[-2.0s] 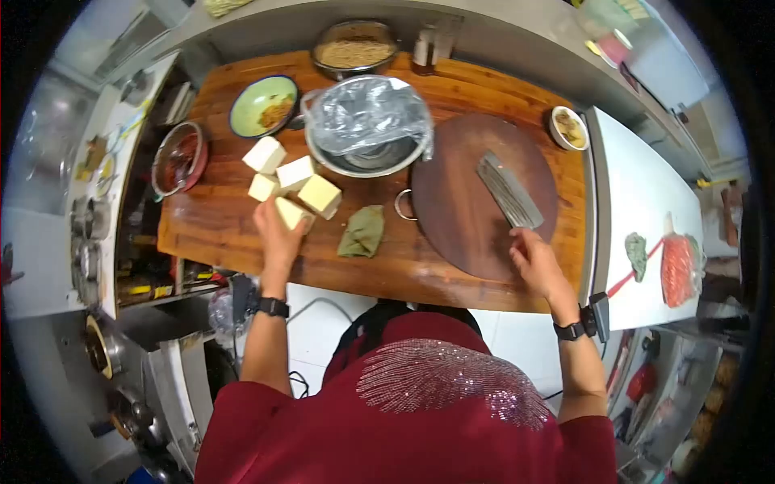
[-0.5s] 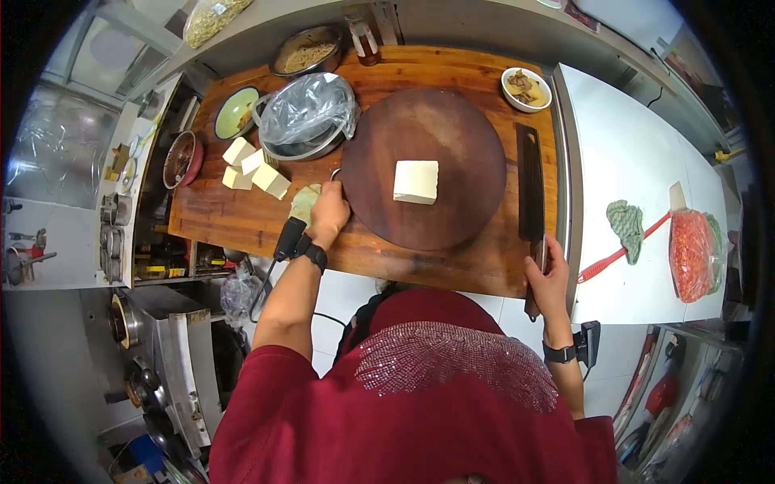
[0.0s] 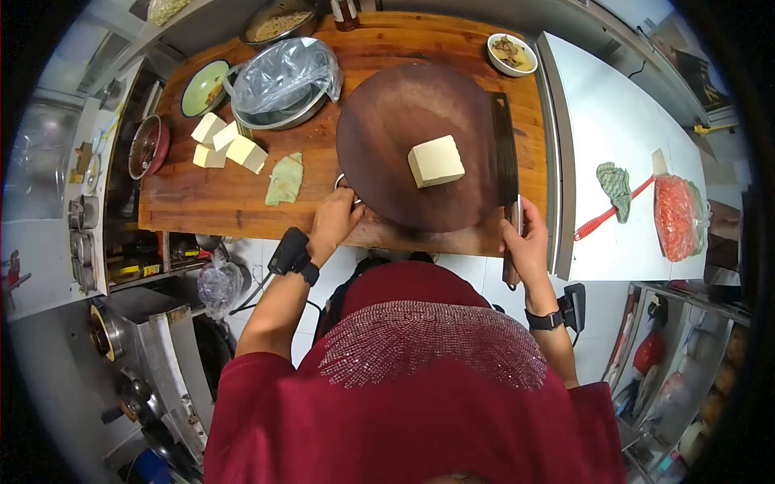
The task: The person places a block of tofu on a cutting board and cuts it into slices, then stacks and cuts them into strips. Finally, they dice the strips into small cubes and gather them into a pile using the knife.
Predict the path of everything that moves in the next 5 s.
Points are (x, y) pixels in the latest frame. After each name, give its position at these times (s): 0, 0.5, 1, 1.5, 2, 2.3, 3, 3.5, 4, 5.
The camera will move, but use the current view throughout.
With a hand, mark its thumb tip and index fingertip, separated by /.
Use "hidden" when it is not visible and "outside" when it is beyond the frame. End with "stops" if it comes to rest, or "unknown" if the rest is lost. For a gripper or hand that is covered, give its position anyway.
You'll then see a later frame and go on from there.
steel cleaver with wooden handle: (506, 167) (492, 176) (502, 161) (501, 175) (485, 167) stops
round dark wooden cutting board: (419, 148) (405, 166) (414, 163) (428, 168) stops
left hand: (361, 207)/(353, 200) (324, 201)/(325, 198) (372, 119)/(350, 100) (378, 111)/(343, 97) (408, 104)/(387, 84) (385, 127)/(366, 106) stops
right hand: (502, 223)/(509, 197) (493, 234)/(501, 207) (509, 217)/(518, 191) (510, 234)/(517, 207) (500, 221)/(506, 196) (501, 212)/(511, 203) (502, 214)/(512, 208) (511, 210)/(509, 204) (515, 208)/(510, 205) (509, 212)/(509, 208)

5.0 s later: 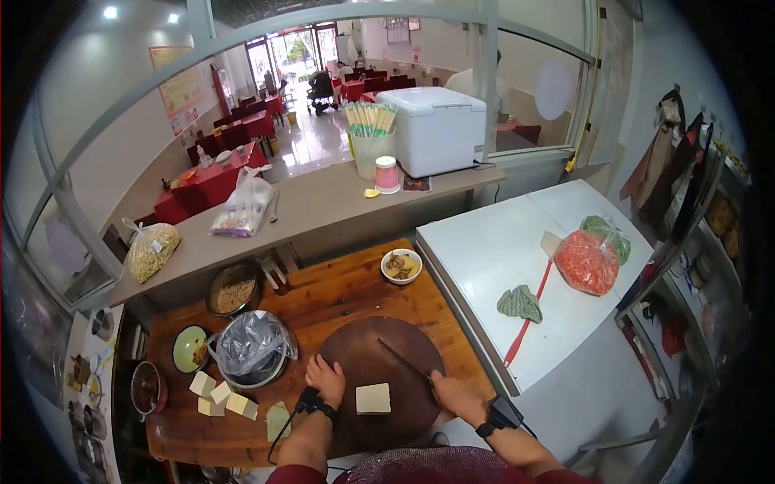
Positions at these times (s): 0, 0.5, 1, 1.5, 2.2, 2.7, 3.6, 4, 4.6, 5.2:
steel cleaver with wooden handle: (408, 364) (410, 364) (398, 377) (386, 374) (390, 382) (382, 385) stops
pale tofu block: (373, 399) (372, 398) (374, 395) (378, 397) (383, 394) (384, 398) (385, 391) stops
left hand: (336, 365)/(318, 355) (377, 403)/(348, 388) (387, 406)/(358, 390) (381, 407)/(363, 393) (369, 399)/(364, 389) (369, 399)/(365, 388) (368, 401)/(364, 391) stops
right hand: (438, 385)/(439, 383) (441, 384)/(440, 381) (427, 392)/(429, 382) (423, 383)/(424, 374) (427, 384)/(426, 376) (417, 387)/(415, 380) (423, 385)/(421, 378) (419, 389)/(413, 385) (423, 387)/(421, 382) (418, 392)/(414, 386)

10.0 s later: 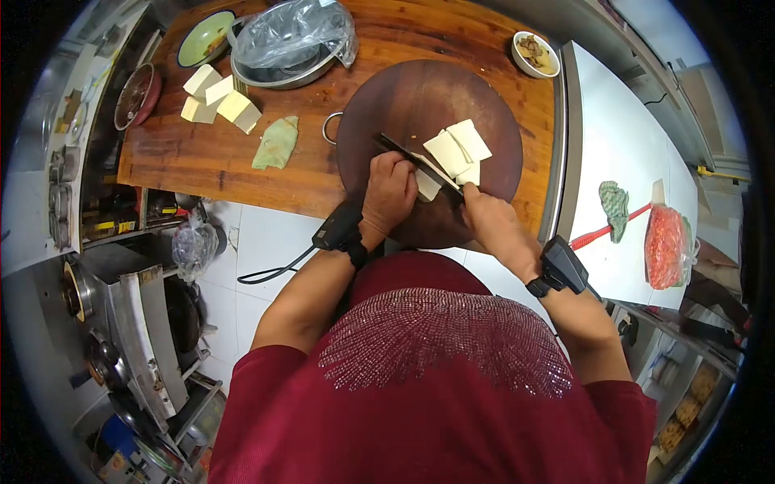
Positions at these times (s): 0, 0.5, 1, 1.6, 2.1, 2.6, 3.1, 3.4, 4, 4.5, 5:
steel cleaver with wooden handle: (426, 169) (442, 175) (430, 167) (435, 177) (436, 168) (436, 182) (433, 167) (437, 181) (433, 184) (425, 182) (418, 195)
left hand: (411, 174)/(412, 165) (409, 177)/(410, 167) (409, 176)/(410, 168) (404, 179)/(404, 168) (404, 178)/(403, 170) (403, 177)/(401, 171) (405, 180)/(404, 172) (405, 183)/(404, 175) (403, 183)/(400, 175) (409, 190)/(412, 179) (385, 203)/(391, 191)
right hand: (471, 206)/(471, 198) (494, 212)/(499, 205) (476, 198)/(479, 193) (482, 217)/(490, 207) (479, 210)/(489, 199) (491, 220)/(493, 211) (476, 206)/(484, 194) (488, 221)/(496, 213) (481, 221)/(488, 210) (461, 220)/(471, 212) (462, 236)/(461, 225)

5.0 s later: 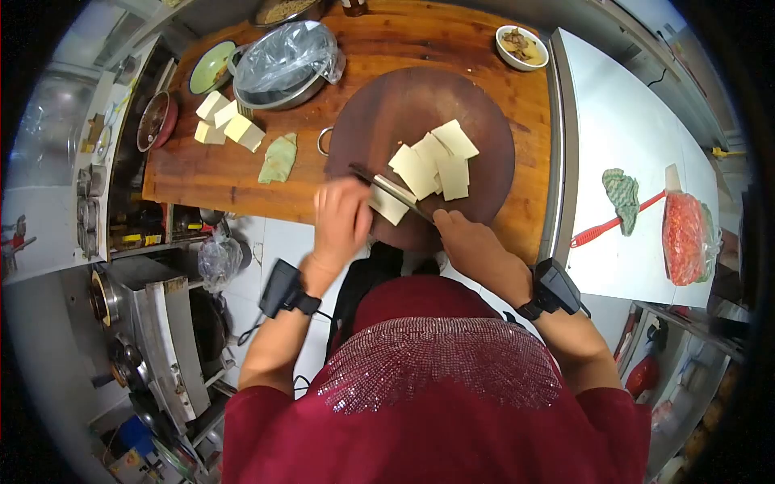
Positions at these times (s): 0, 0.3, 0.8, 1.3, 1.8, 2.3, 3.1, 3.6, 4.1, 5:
steel cleaver with wooden handle: (400, 197) (406, 216) (398, 229) (528, 195) (521, 166) (524, 162) (525, 161) (518, 157) stops
left hand: (364, 205)/(366, 193) (394, 194)/(393, 183) (397, 179)/(395, 173) (398, 187)/(416, 169) (395, 185)/(407, 164) (402, 187)/(406, 179) (399, 175)/(408, 160) (379, 212)/(400, 193) (387, 216)/(409, 191) (407, 178)/(432, 161)
right hand: (447, 235)/(445, 224) (447, 243)/(440, 231) (463, 267)/(454, 256) (514, 240)/(521, 234) (511, 185)/(509, 196) (508, 180)/(507, 192) stops

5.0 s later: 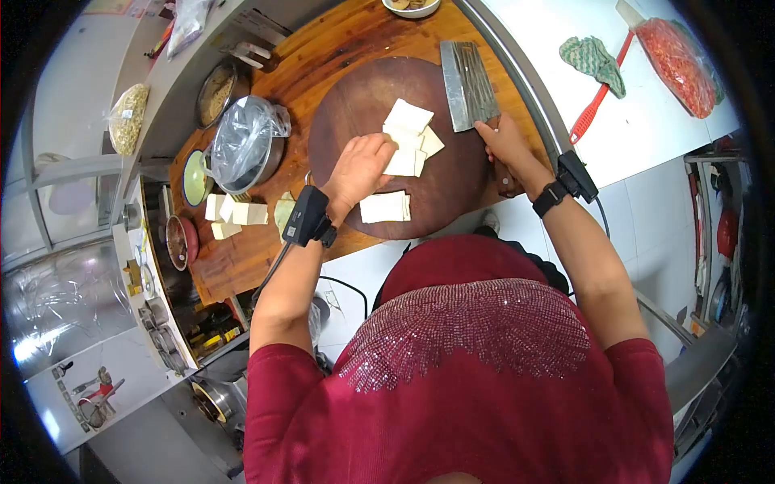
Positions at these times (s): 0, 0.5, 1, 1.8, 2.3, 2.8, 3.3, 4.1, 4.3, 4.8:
pale tofu block: (406, 144) (407, 144) (408, 144) (404, 140) (404, 139) (414, 140) (409, 140) (422, 148) (424, 149) (413, 127)
left hand: (386, 174)/(395, 148) (389, 173)/(403, 145) (391, 173)/(400, 143) (356, 174)/(360, 139) (373, 166)/(359, 141) (398, 132)/(416, 107) (391, 135)/(410, 114) (409, 144)/(427, 132) (420, 138)/(436, 130) (406, 140)/(408, 114)

